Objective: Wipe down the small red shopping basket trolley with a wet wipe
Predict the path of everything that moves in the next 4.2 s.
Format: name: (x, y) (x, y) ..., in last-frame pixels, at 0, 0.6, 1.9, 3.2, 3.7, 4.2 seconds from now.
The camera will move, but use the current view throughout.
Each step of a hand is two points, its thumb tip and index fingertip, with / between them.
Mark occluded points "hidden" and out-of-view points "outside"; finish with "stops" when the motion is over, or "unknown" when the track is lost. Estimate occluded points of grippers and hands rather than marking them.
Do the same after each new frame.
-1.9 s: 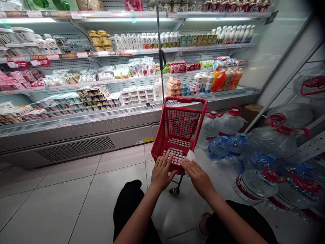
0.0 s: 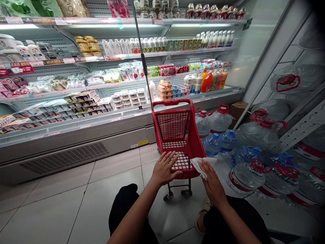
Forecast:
small red shopping trolley: (177, 140) (173, 138) (175, 145) (183, 147) (185, 147) (188, 149)
white wet wipe: (202, 165) (189, 168) (208, 165) (180, 155) (179, 155) (182, 154)
left hand: (182, 172)/(179, 153) (187, 178)/(182, 156) (181, 164)/(179, 148) (173, 159)/(171, 145) (171, 156)/(167, 139) (175, 160)/(167, 140)
right hand: (201, 177)/(200, 163) (184, 179)/(180, 166) (209, 174)/(205, 160) (179, 161)/(174, 150) (178, 162)/(172, 149) (181, 161)/(175, 149)

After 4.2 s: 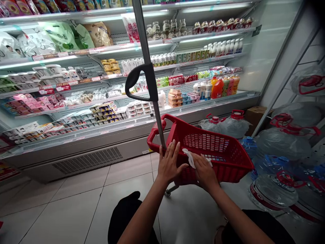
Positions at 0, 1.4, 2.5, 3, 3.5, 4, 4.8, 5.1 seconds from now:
small red shopping trolley: (201, 153) (199, 152) (194, 150) (194, 149) (191, 149) (188, 150) (185, 148) (183, 147)
white wet wipe: (194, 159) (194, 161) (209, 166) (207, 165) (206, 165) (198, 163) (225, 171) (210, 165)
left hand: (187, 164)/(180, 144) (185, 162)/(179, 145) (190, 164)/(184, 149) (189, 164)/(185, 149) (192, 165)/(187, 151) (194, 168)/(190, 152) (195, 168)/(193, 152) (207, 174)/(200, 155)
right hand: (193, 166)/(187, 153) (194, 169)/(188, 155) (207, 174)/(200, 160) (207, 174)/(200, 160) (208, 174)/(200, 160) (201, 173)/(194, 159) (224, 180)/(219, 164) (209, 174)/(205, 160)

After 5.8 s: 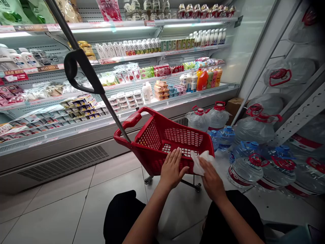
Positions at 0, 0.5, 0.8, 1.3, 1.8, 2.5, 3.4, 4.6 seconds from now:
white wet wipe: (202, 162) (195, 160) (203, 159) (198, 156) (187, 156) (148, 146) (180, 157) (183, 155)
left hand: (188, 167)/(182, 151) (189, 169)/(185, 151) (192, 169)/(186, 151) (176, 165)/(170, 148) (162, 155)/(155, 141) (159, 155)/(150, 137) (166, 160)/(160, 144) (171, 160)/(168, 145)
right hand: (203, 173)/(198, 159) (196, 170)/(191, 157) (202, 168)/(199, 155) (196, 165)/(190, 155) (185, 164)/(180, 151) (145, 162)/(139, 150) (178, 165)/(171, 152) (182, 163)/(176, 153)

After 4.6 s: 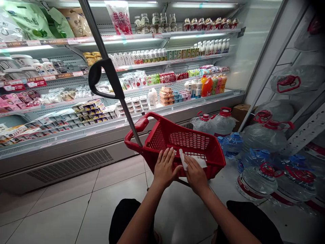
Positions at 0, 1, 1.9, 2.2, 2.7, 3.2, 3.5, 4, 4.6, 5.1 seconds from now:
small red shopping trolley: (176, 148) (170, 146) (171, 144) (171, 143) (168, 143) (167, 143) (166, 143) (165, 145) (166, 148) (170, 145)
white wet wipe: (191, 161) (203, 166) (205, 173) (200, 171) (193, 173) (199, 167) (186, 173) (195, 168) (189, 173) (193, 169)
left hand: (179, 165)/(176, 149) (182, 166)/(180, 151) (181, 168)/(179, 155) (190, 175)/(188, 160) (188, 178)/(185, 162) (183, 174)/(182, 159) (181, 178)/(176, 162) (180, 182)/(176, 164) (167, 179)/(162, 163) (175, 183)/(170, 165)
right hand: (190, 168)/(184, 158) (200, 172)/(195, 163) (207, 185)/(198, 171) (199, 183)/(193, 170) (196, 186)/(188, 173) (198, 176)/(192, 164) (187, 190)/(177, 177) (194, 176)/(188, 165) (194, 187)/(184, 175) (193, 181)/(186, 169)

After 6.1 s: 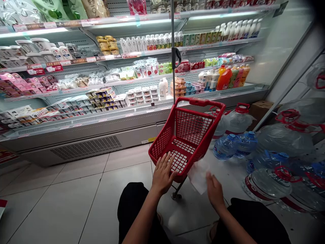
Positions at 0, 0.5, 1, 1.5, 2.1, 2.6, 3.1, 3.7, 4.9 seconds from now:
small red shopping trolley: (185, 138) (190, 139) (192, 140) (189, 139) (188, 141) (187, 142) (185, 142) stops
white wet wipe: (199, 176) (189, 161) (191, 157) (192, 153) (192, 151) (201, 145) (203, 143) (218, 135) (197, 146)
left hand: (177, 172)/(174, 156) (172, 170)/(169, 154) (177, 173)/(170, 155) (178, 174)/(171, 155) (173, 170)/(168, 154) (181, 169)/(178, 153) (190, 165)/(186, 149) (189, 166)/(185, 149) (194, 168)/(185, 149)
right hand: (206, 176)/(201, 174) (195, 173)/(183, 165) (197, 168)/(185, 158) (195, 163)/(184, 153) (197, 161)/(186, 151) (204, 155)/(195, 145) (207, 152)/(198, 141) (216, 146)/(209, 134) (202, 157)/(193, 145)

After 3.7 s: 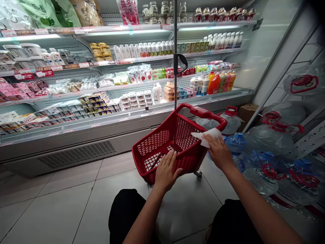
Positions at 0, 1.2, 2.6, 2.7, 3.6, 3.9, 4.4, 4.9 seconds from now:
small red shopping trolley: (177, 144) (175, 145) (178, 141) (179, 140) (178, 140) (179, 140) (178, 139) (176, 138)
white wet wipe: (208, 137) (189, 149) (194, 144) (180, 153) (190, 146) (174, 158) (177, 157) (192, 139)
left hand: (182, 169)/(177, 152) (186, 170)/(178, 152) (178, 177)/(172, 158) (178, 177)/(171, 158) (170, 176)/(163, 160) (171, 176)/(163, 159) (167, 174)/(161, 157) (168, 170)/(162, 155)
right hand: (206, 148)/(200, 137) (194, 159)/(185, 148) (194, 155)/(186, 144) (186, 163)/(177, 152) (190, 158)/(181, 146) (181, 167)/(170, 157) (185, 166)/(174, 156) (192, 147)/(186, 137)

